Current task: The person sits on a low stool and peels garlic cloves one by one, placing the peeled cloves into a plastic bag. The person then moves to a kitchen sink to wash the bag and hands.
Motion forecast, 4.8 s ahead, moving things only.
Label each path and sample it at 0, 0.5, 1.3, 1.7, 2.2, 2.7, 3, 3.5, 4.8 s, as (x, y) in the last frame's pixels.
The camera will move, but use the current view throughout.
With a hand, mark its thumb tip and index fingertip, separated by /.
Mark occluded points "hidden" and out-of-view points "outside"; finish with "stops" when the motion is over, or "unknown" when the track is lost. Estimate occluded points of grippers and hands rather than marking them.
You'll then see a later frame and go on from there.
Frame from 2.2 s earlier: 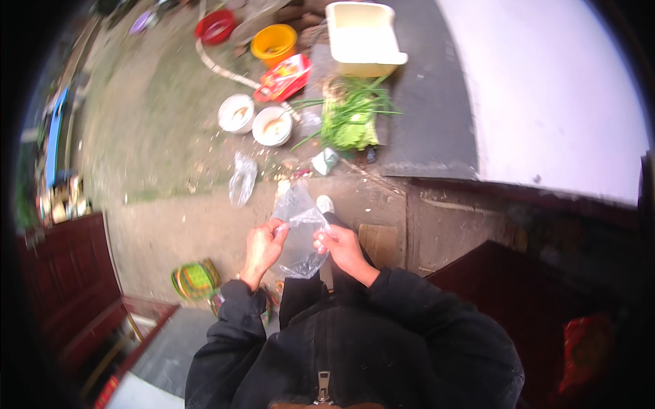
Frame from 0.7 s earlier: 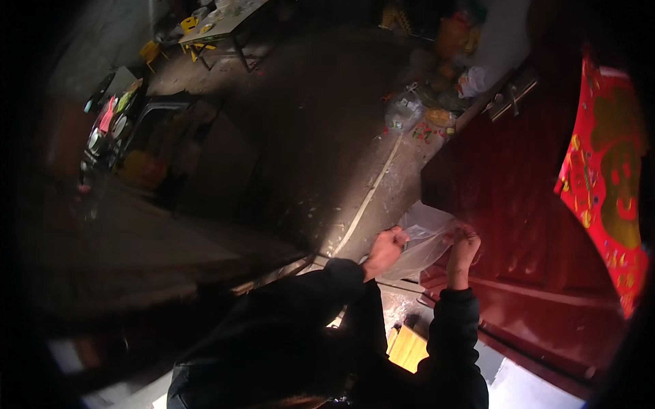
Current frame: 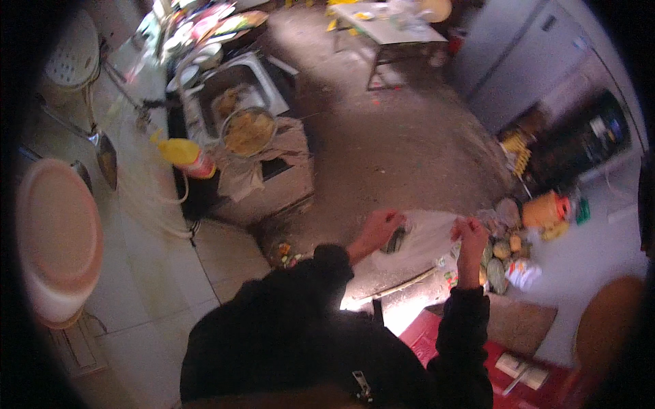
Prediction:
small clear plastic bag with dark contents: (414, 245) (337, 82) (236, 99) (249, 136) (255, 157) (253, 151) (237, 147) (233, 134) (233, 134)
handful of food scraps: hidden (245, 118) (245, 118) (245, 118) (245, 118) (245, 118) (245, 118) (255, 122) (267, 114)
left hand: (398, 219)/(399, 219) (311, 52)/(315, 55) (215, 72)/(217, 76) (217, 107)/(219, 113) (219, 124)/(214, 131) (265, 90)/(259, 91) (252, 136)/(240, 145) (259, 126)/(253, 131) (259, 129)/(257, 133)
right hand: (457, 221)/(454, 224) (362, 31)/(361, 36) (217, 44)/(219, 48) (228, 86)/(230, 89) (248, 104)/(248, 108) (249, 129)/(240, 134) (257, 110)/(255, 115) (255, 130)/(247, 135) (262, 113)/(261, 118)

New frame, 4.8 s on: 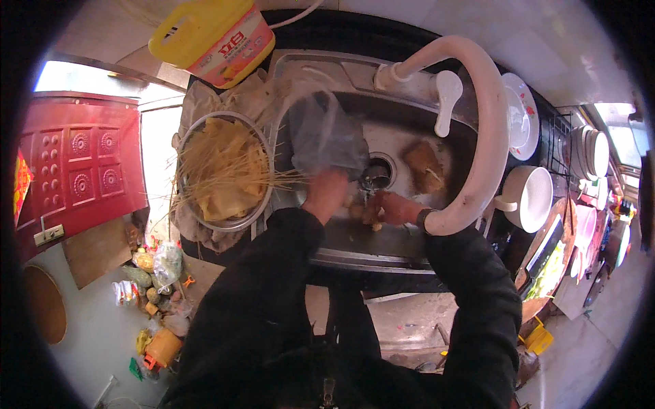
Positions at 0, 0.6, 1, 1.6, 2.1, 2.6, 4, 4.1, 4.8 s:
clear plastic bag of vegetable waste: (167, 264) (167, 264) (167, 264) (167, 264) (167, 264) (167, 264) (173, 263) (172, 262) (172, 218)
handful of food scraps: (364, 213) (369, 214) (374, 210) (358, 211) (352, 262) (168, 317) (169, 265) (169, 263) (164, 221)
left hand: (338, 187)/(339, 180) (354, 205)/(357, 190) (366, 224)/(368, 189) (357, 222)/(363, 208) (347, 279)/(349, 269) (174, 326)/(170, 308) (172, 285)/(165, 287) (173, 286)/(170, 289) (146, 232)/(150, 230)
right hand: (380, 207)/(377, 199) (382, 190)/(378, 186) (409, 205)/(403, 193) (360, 213)/(351, 202) (340, 256)/(332, 253) (164, 327)/(167, 318) (171, 257)/(172, 251) (168, 254)/(170, 251) (179, 215)/(174, 202)

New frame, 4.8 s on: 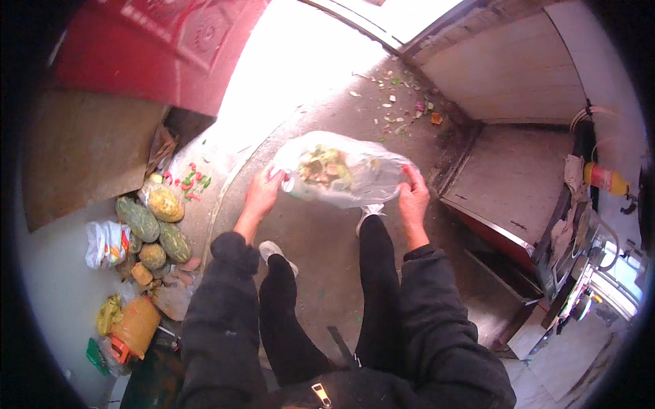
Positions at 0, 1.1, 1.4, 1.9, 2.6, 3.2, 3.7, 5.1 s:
clear plastic bag of vegetable waste: (338, 171) (433, 106) (433, 106) (433, 106) (433, 106) (433, 106) (433, 106) hidden
handful of food scraps: (325, 169) (437, 110) (437, 110) (437, 110) (437, 110) (437, 110) (437, 110) hidden
left hand: (280, 173)/(283, 170) (427, 193)/(415, 175) (413, 234)/(404, 239) (542, 272)/(546, 268) (564, 270)/(567, 266) unknown
right hand: (406, 185)/(408, 164) (488, 284)/(487, 276) (528, 299)/(529, 293) (544, 248)/(542, 245) (525, 240)/(524, 232) (557, 236)/(557, 226) (553, 255)/(552, 248) (537, 251)/(535, 247)

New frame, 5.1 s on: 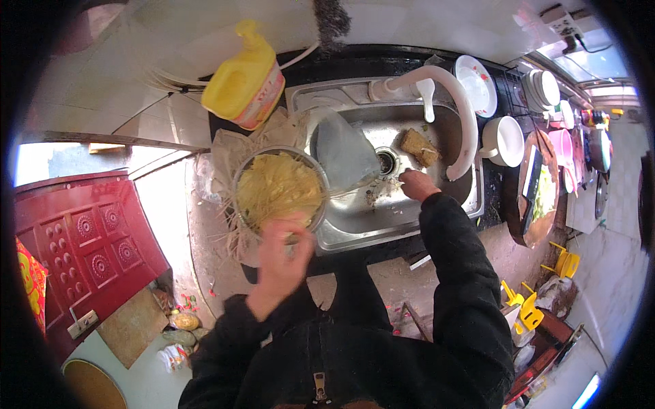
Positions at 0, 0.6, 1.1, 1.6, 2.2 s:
left hand: (307, 239)/(300, 233) (348, 149)/(339, 148) (374, 231)/(368, 223) (369, 262)/(367, 253) (359, 257)/(362, 259)
right hand: (404, 185)/(402, 181) (387, 177)/(383, 173) (395, 196)/(392, 191) (414, 194)/(413, 187) (406, 167)/(402, 163)

